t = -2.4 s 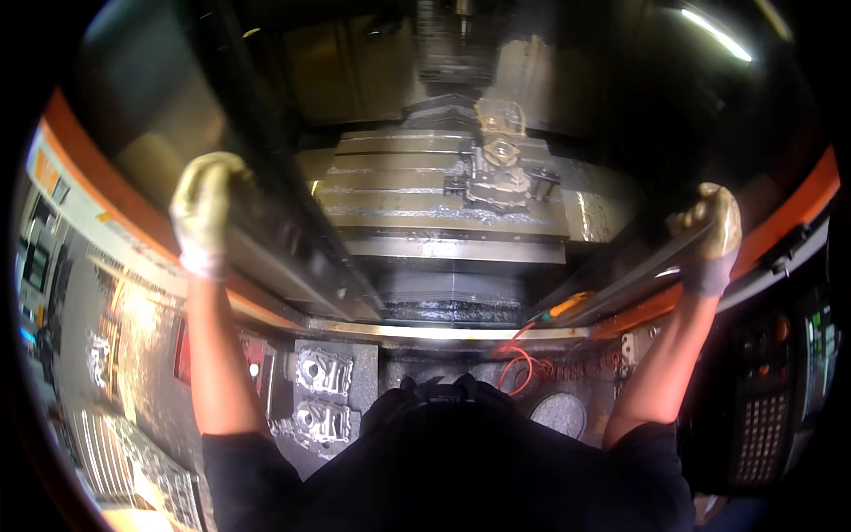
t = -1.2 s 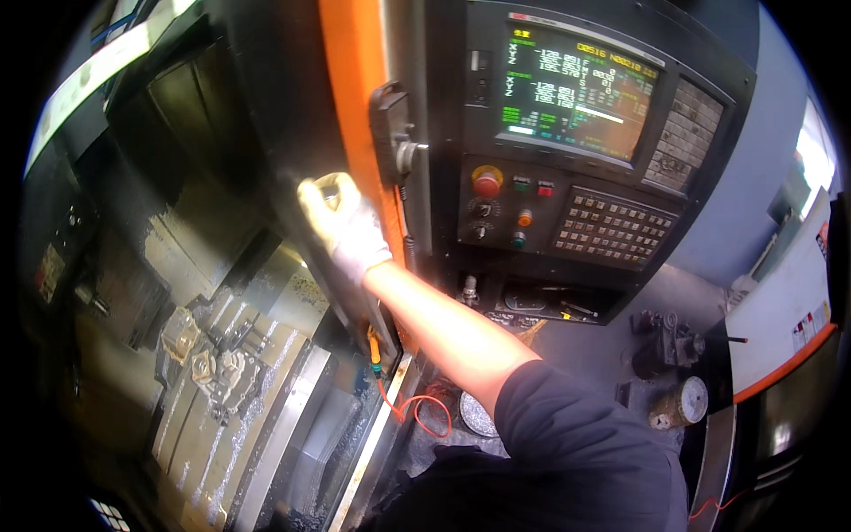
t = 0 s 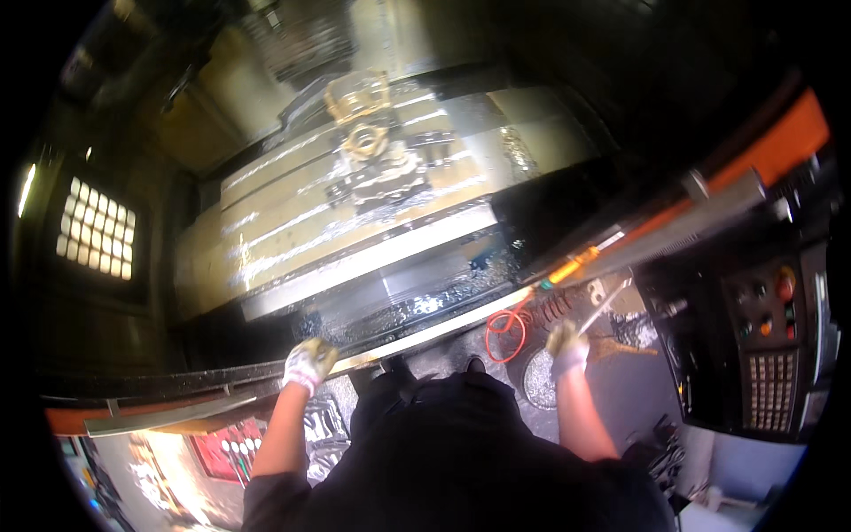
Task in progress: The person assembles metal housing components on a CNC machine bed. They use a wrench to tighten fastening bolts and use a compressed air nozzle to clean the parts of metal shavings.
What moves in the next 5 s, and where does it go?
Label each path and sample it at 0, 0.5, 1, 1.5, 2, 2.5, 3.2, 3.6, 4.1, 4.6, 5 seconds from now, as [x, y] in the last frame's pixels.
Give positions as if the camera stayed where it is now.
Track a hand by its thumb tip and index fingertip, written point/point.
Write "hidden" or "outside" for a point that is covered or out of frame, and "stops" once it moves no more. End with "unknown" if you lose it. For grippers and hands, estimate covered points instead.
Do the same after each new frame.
long steel wrench: [596, 313] [411, 288] [308, 209] [320, 207] [366, 226] [407, 183] [403, 165] [476, 151] [464, 122] [443, 124] [434, 115]
left hand: [337, 353]/[326, 349] [393, 307]/[395, 297] [309, 203]/[296, 223] [318, 208]/[311, 221] [353, 218]/[373, 222] [410, 162]/[407, 175] [393, 153]/[399, 138] [399, 153]/[401, 136] [349, 119]/[335, 129] [349, 120]/[336, 130] [339, 132]/[330, 140]
right hand: [570, 320]/[565, 326] [430, 274]/[435, 281] [353, 148]/[353, 121] [355, 149]/[354, 124] [351, 146]/[354, 121] [399, 214]/[386, 225] [385, 167]/[370, 172] [509, 155]/[506, 157] [496, 120]/[494, 125] [464, 121]/[461, 124] [462, 78]/[454, 85]

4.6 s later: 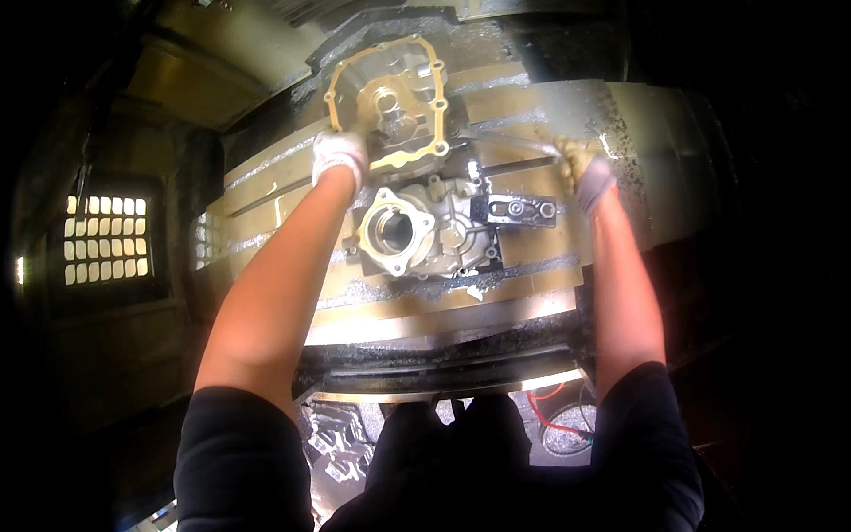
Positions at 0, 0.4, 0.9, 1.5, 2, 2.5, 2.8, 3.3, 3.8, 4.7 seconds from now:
long steel wrench: [525, 144] [512, 109] [513, 66] [335, 221] [291, 197] [315, 160] [326, 140] [317, 148] [346, 223] [304, 254]
left hand: [365, 132]/[348, 140] [352, 145]/[341, 150] [361, 139]/[356, 144] [328, 239]/[321, 229] [294, 198]/[288, 200] [295, 168]/[302, 163] [299, 143]/[305, 138] [297, 155]/[297, 150] [354, 250]/[353, 264] [355, 245]/[359, 230]
right hand: [561, 146]/[556, 150] [565, 58]/[549, 63] [513, 48]/[504, 47] [352, 229]/[360, 195] [439, 95]/[472, 94] [442, 98]/[476, 98] [446, 97]/[480, 94] [439, 97]/[475, 90] [442, 95]/[477, 95] [506, 181]/[532, 162]

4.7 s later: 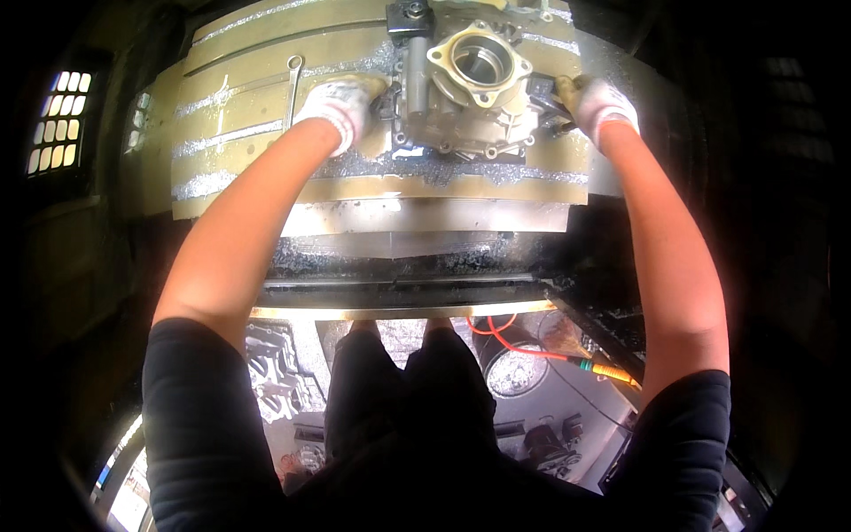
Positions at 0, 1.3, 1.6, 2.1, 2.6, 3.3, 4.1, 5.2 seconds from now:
black steel strap clamp: [378, 101] hidden hidden [361, 113] stops
black steel strap clamp: [551, 101] [554, 121] stops
black steel strap clamp: [411, 17] [411, 17] [411, 17] [411, 17] [411, 12] [441, 25] [404, 23] [389, 22]
left hand: [367, 98]/[372, 86] [494, 105]/[533, 78] [493, 108]/[532, 80] [515, 112]/[544, 72] [397, 24]/[385, 11] [424, 24]/[422, 15] [390, 51]/[388, 11] [310, 397]/[312, 398]
right hand: [561, 82]/[579, 79] [507, 31]/[506, 16] [500, 50]/[501, 25] outside outside outside outside [493, 58]/[501, 79]

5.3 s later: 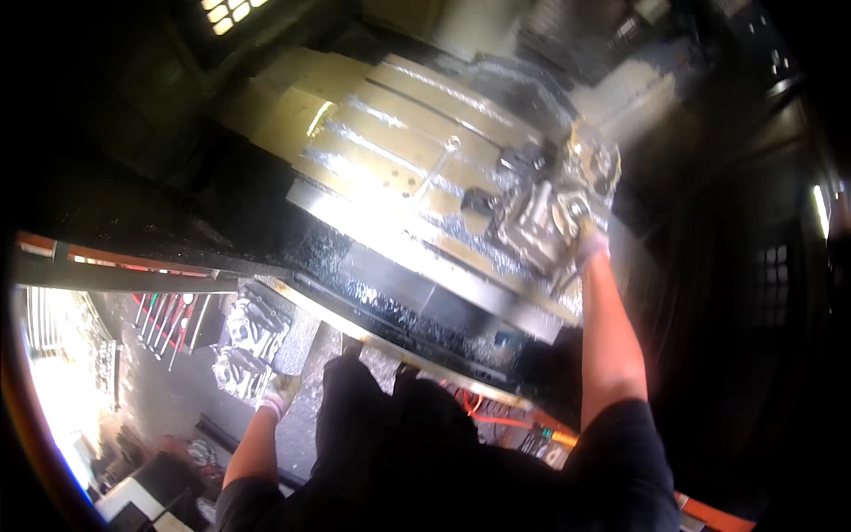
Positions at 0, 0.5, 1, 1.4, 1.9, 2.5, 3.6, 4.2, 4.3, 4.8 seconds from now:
cast aluminium housing: [545, 219] [459, 296] [344, 295] [449, 450] [455, 470] [454, 450] [471, 459] stops
cast aluminium housing: [593, 157] [593, 157] hidden hidden hidden hidden [584, 159] [578, 205] [579, 239] [610, 372]
left hand: [296, 381]/[289, 382] [363, 287]/[372, 292] [383, 324]/[370, 321] [456, 463]/[452, 461] [351, 396]/[346, 371] [200, 372]/[190, 368] [274, 430]/[269, 434] [376, 304]/[371, 297] [419, 281]/[421, 276] [579, 335]/[562, 306]
right hand: [576, 209]/[569, 220] [527, 294]/[514, 291] [452, 427]/[458, 420] [473, 470]/[461, 458] [460, 480]/[465, 477] [436, 468]/[441, 464] [562, 184]/[568, 172] [616, 200]/[589, 203] [605, 244]/[575, 248] [566, 406]/[584, 398]

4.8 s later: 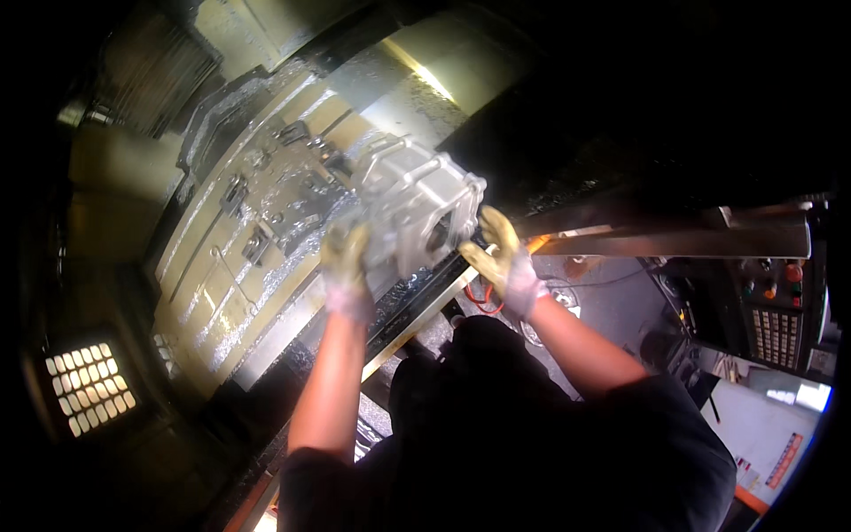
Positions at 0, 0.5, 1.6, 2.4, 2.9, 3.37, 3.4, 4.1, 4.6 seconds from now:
cast aluminium housing: [415, 206] [420, 198] [390, 306] [365, 326] stops
cast aluminium housing: [388, 470] [388, 470] [388, 470] [388, 470] [390, 469] [389, 483] [389, 485] [417, 461] [435, 472]
left hand: [357, 230]/[340, 220] [396, 208]/[365, 199] [460, 523]/[467, 519] [470, 516]/[483, 512] [392, 471]/[405, 468] [393, 473]/[407, 473] [395, 477]/[408, 477] [406, 473]/[397, 464] [390, 473]/[404, 451]
right hand: [456, 260]/[475, 216] [489, 272]/[469, 291] [427, 284]/[428, 279] [389, 291]/[397, 283] [460, 342]/[473, 332] [476, 378]/[486, 372] [469, 385]/[479, 380] [412, 435]/[399, 422] [476, 437]/[458, 417]

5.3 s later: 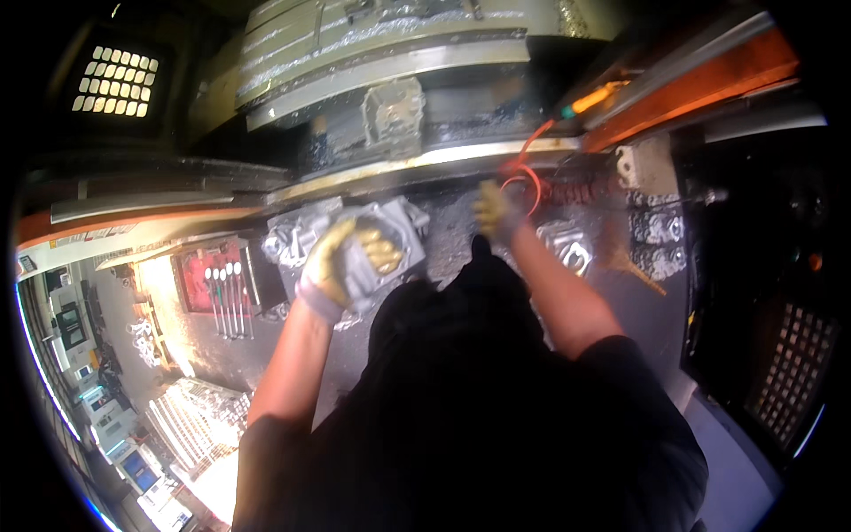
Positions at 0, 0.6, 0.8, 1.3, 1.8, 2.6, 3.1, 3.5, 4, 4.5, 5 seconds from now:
cast aluminium housing: [372, 249] [317, 359] [303, 384] [281, 376] [293, 347] [323, 385] [322, 393] [316, 387] [316, 386] [329, 400] [333, 402]
orange air blow gun with red hose: [594, 98] [594, 98] [602, 66] [290, 298] [280, 405] [356, 375] [409, 177] [417, 150] [422, 115] [373, 81] [371, 95]
left hand: [357, 218]/[385, 228] [302, 332]/[320, 313] [291, 366]/[302, 354] [277, 358]/[296, 346] [282, 348]/[285, 334] [281, 379]/[310, 362] [296, 372]/[308, 371] [300, 376]/[310, 374] [298, 384]/[311, 376] [312, 408]/[322, 396] [315, 409]/[325, 397]
right hand: [490, 185]/[474, 197] [552, 96]/[542, 106] [555, 51]/[550, 66] [375, 257]/[385, 257] [355, 341]/[339, 325] [397, 318]/[398, 269] [434, 155]/[446, 157] [450, 138]/[459, 150] [457, 102]/[463, 121] [405, 88]/[415, 102] [416, 92]/[426, 112]

